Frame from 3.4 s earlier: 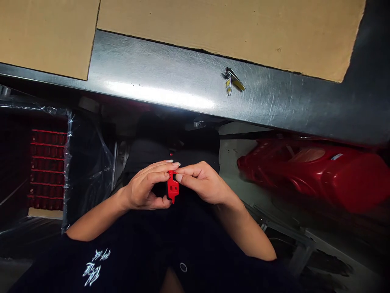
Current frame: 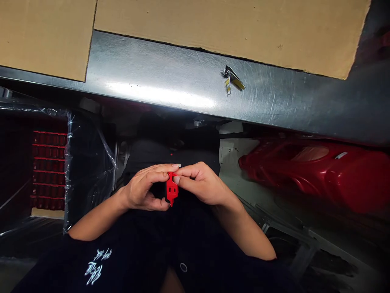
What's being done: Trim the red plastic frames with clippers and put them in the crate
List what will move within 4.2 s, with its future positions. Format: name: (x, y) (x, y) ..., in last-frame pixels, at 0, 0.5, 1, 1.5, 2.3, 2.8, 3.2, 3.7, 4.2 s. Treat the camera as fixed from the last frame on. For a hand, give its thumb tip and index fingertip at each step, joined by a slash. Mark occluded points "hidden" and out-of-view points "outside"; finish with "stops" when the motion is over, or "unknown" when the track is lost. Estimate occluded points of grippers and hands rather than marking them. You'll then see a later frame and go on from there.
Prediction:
red plastic frame: (172, 189) (174, 191) (162, 180) (167, 175) (166, 172) (165, 170) (160, 173) (166, 172) (168, 168)
left hand: (174, 209)/(172, 176) (176, 208)/(176, 182) (167, 204)/(157, 165) (169, 195)/(159, 164) (170, 192)/(159, 155) (170, 190)/(159, 154) (163, 179)/(159, 162) (149, 163)/(156, 154) (164, 171)/(158, 164)
right hand: (176, 181)/(176, 191) (172, 178)/(185, 191) (179, 171)/(180, 179) (170, 196)/(163, 187) (169, 193)/(166, 173) (168, 189)/(169, 179) (162, 191)/(166, 182) (168, 189)/(170, 180) (176, 174)/(175, 165)

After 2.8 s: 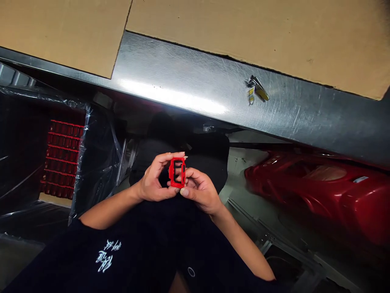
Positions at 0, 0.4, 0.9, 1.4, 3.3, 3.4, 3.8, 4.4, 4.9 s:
red plastic frame with black insert: hidden hidden hidden hidden hidden hidden outside outside (225, 160)
red plastic frame with black insert: hidden hidden hidden hidden hidden hidden outside outside (212, 146)
left hand: (180, 192)/(174, 156) (175, 181)/(171, 164) (162, 163)/(169, 155) (175, 172)/(169, 165) (47, 184)/(43, 187) (41, 170)/(40, 170) (168, 107)/(179, 107) (187, 84)/(193, 81) (223, 165)/(216, 142)
right hand: (180, 191)/(180, 182) (173, 193)/(176, 184) (179, 192)/(180, 183) (187, 178)/(187, 168) unknown

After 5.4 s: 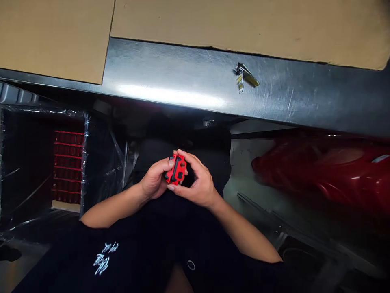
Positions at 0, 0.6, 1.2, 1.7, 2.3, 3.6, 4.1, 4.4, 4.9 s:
red plastic frame with black insert: (179, 169) (183, 166) (181, 163) (182, 165) (182, 168) (178, 166) (182, 165) (180, 163) (183, 160)
red plastic frame with black insert: (169, 173) (166, 166) (165, 169) (165, 168) (166, 171) (163, 181) (169, 172) stops
left hand: (175, 161)/(180, 168) (171, 158)/(175, 153) (175, 166)/(171, 169) (175, 169)/(171, 168) (180, 176)/(170, 172) (170, 162)/(178, 174) (182, 178)/(180, 177) (181, 176)/(174, 179) (182, 173)/(179, 175)
right hand: (169, 184)/(175, 150) (173, 182)/(179, 150) (172, 182)/(179, 147) (170, 183)/(178, 147) (170, 186)/(179, 148) (167, 175)/(175, 148) (174, 188)/(180, 152) (176, 183)/(179, 161) (179, 177)/(182, 162)

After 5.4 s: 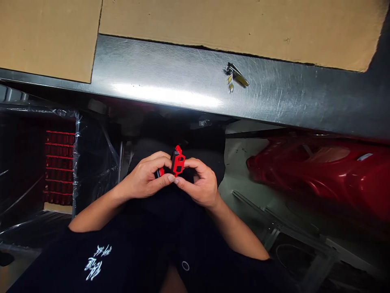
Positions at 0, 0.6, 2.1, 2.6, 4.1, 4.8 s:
red plastic frame with black insert: (178, 161) (176, 162) (176, 170) (177, 167) stops
left hand: (175, 177)/(175, 172) (176, 176)/(175, 176) (171, 177)/(170, 175) (169, 172)/(167, 172) (164, 170)/(168, 166) (169, 172)/(171, 169)
right hand: (173, 178)/(177, 166) (173, 180)/(175, 166) (180, 174)/(178, 174) (182, 164)/(188, 181) (176, 178)/(176, 174) (179, 176)/(178, 174)

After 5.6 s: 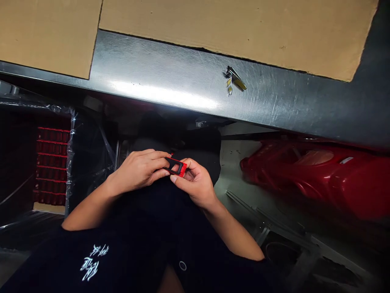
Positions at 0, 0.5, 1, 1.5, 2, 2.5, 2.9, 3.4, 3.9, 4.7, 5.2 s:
red plastic frame with black insert: (176, 167) (175, 167) (175, 167) (182, 163) (179, 159) (179, 160) (179, 160) stops
left hand: (168, 172)/(167, 167) (167, 170)/(168, 166) (166, 169)/(169, 164) (176, 168)/(179, 161) (172, 164)/(176, 156) (173, 166)/(176, 160) (176, 166)/(175, 164) (174, 168)/(176, 164) stops
right hand: (170, 179)/(178, 174) (170, 182)/(176, 174) (172, 182)/(176, 175) (176, 173)/(184, 172) (172, 174)/(178, 170) (173, 174)/(179, 169) (178, 171)/(183, 168) (183, 170)/(180, 165) (181, 172)/(178, 167) stops

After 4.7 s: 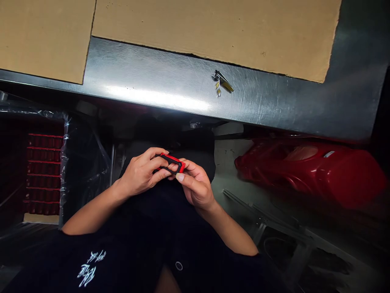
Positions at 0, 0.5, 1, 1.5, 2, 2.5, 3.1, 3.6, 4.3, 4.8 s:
right hand: (176, 175)/(173, 169) (177, 173)/(173, 169) (178, 169)/(174, 168) (177, 172)/(174, 166) (177, 171)/(173, 168) (176, 174)/(173, 169) (174, 162)/(173, 169) (167, 175)/(169, 164) (180, 169)/(170, 167) (168, 176)/(168, 165)

